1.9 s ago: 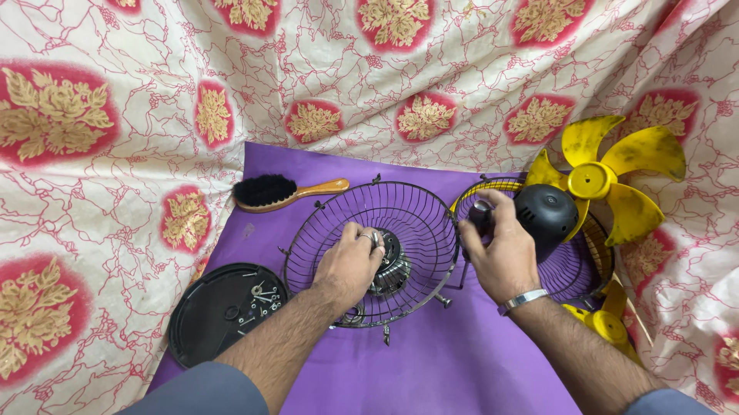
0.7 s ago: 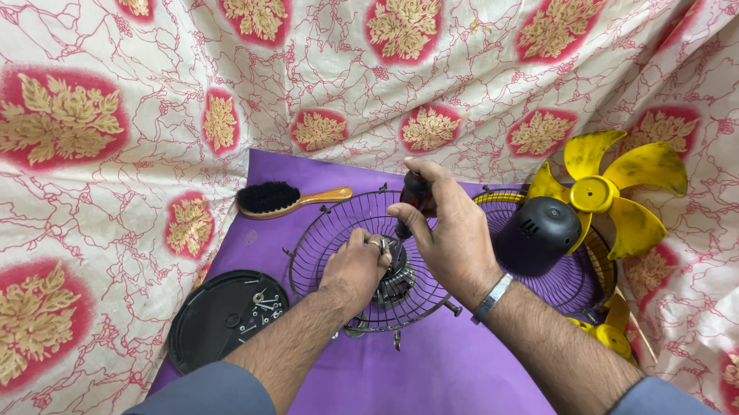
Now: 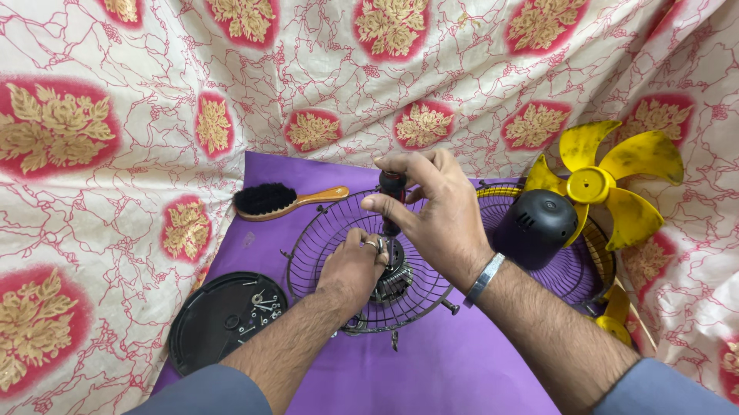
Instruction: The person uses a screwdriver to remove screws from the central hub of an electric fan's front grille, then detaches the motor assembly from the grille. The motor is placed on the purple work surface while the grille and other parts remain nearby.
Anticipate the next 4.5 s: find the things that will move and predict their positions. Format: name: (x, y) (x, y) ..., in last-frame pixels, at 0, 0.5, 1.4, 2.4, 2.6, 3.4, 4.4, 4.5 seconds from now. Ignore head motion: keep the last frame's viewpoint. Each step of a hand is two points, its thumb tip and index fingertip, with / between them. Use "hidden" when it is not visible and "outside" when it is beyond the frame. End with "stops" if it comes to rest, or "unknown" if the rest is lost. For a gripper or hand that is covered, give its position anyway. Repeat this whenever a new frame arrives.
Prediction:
right hand: (367, 205)/(385, 164) (382, 203)/(390, 178) (375, 192)/(385, 174) (387, 192)/(392, 170) (390, 190)/(394, 167) (395, 193)/(399, 173) (386, 195)/(395, 170) (382, 198)/(392, 175)

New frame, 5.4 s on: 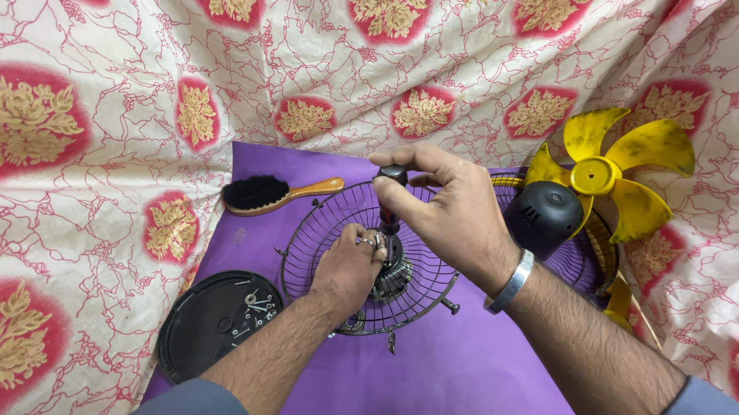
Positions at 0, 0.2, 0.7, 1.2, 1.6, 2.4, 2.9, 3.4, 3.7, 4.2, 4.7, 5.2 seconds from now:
right hand: (376, 189)/(378, 163) (382, 187)/(382, 155) (379, 195)/(382, 159) (379, 192)/(383, 152) (384, 191)/(383, 147) (381, 192)/(382, 149) (380, 191)/(385, 145) (373, 195)/(394, 168) (377, 194)/(392, 168) (387, 193)/(387, 159) (383, 189)/(390, 154) (384, 192)/(387, 151)

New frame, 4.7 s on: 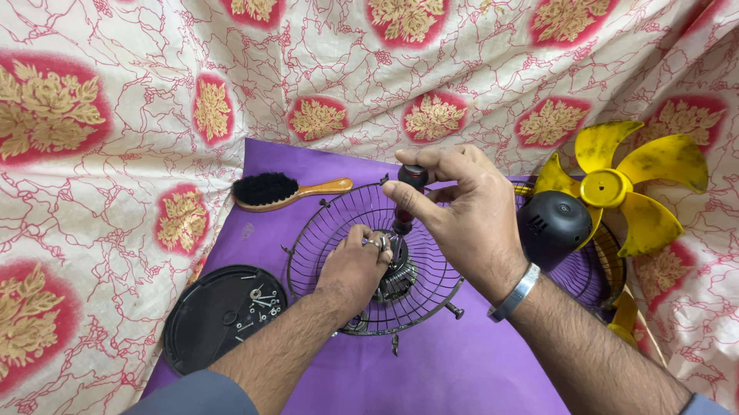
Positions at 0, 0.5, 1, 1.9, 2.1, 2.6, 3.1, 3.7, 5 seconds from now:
black and red screwdriver: (403, 218) (401, 221) (404, 220) (496, 202) (491, 252) (446, 319) stops
right hand: (395, 191)/(403, 156) (396, 194)/(401, 153) (391, 196)/(411, 157) (530, 195)/(553, 200) (502, 251)/(519, 264) (492, 232)/(499, 229) (392, 272)/(397, 263) (396, 269)/(403, 264) (398, 274)/(407, 268)

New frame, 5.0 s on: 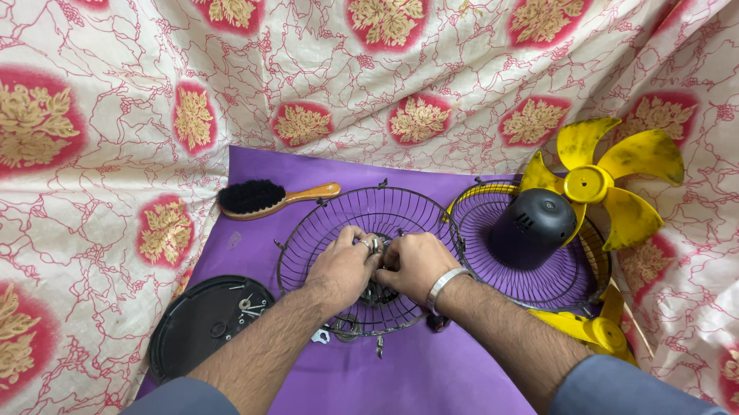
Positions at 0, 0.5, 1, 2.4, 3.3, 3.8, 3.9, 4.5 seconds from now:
right hand: (384, 275)/(394, 269) (385, 270)/(384, 264) (378, 270)/(391, 266) (381, 272)/(380, 265) (382, 272)/(381, 266) (384, 269)/(381, 264) (390, 269)/(381, 261) (378, 248)/(379, 244)

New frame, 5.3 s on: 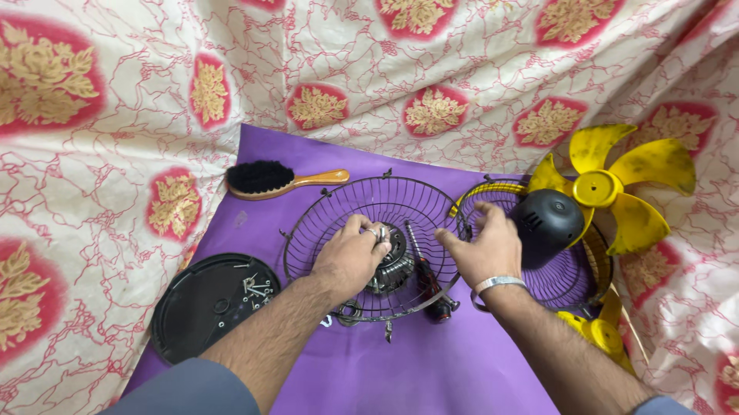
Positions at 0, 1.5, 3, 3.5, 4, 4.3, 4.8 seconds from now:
black wire fan grille: (376, 246) (537, 188) (569, 203) (573, 191) (567, 207) (579, 213) (584, 226)
left hand: (387, 248)/(382, 239) (384, 282)/(353, 240) (395, 284)/(359, 235) (397, 283)/(362, 236) (397, 283)/(362, 235) (398, 283)/(363, 233) (398, 285)/(368, 231)
right hand: (440, 231)/(480, 202) (611, 230)/(627, 211) (651, 217)/(635, 221) (646, 158)/(660, 172) (625, 181)/(651, 192) (646, 191)/(684, 201) (510, 220)/(516, 214)

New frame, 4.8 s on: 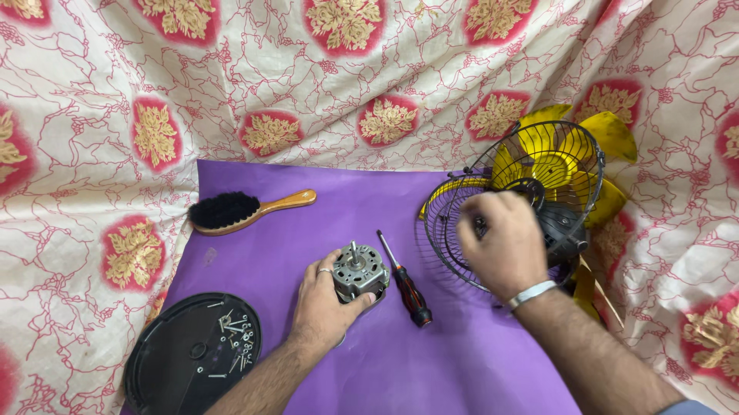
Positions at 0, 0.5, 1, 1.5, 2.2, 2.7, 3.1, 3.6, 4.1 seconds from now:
black and red screwdriver: (403, 280) (403, 280) (403, 280) (403, 280) (399, 307) (451, 287) (437, 298) (428, 292) (429, 280)
silver metal fan motor: (359, 273) (361, 275) (363, 294) (355, 295) (353, 306) (353, 303) (352, 301) (348, 291) (348, 285)
left hand: (371, 298)/(334, 250) (371, 293)/(335, 251) (351, 284)/(362, 300) (338, 290)/(335, 311) (346, 314)/(317, 277) (345, 315)/(328, 271) (345, 316)/(323, 274) (341, 307)/(318, 264) (341, 301)/(320, 258)
right hand: (463, 217)/(467, 211) (379, 298)/(389, 259) (369, 296)/(382, 285) (373, 315)/(383, 282) (409, 314)/(419, 293) (487, 232)/(479, 247) (452, 267)/(484, 258) (442, 263)/(469, 259) (443, 258)/(471, 256)

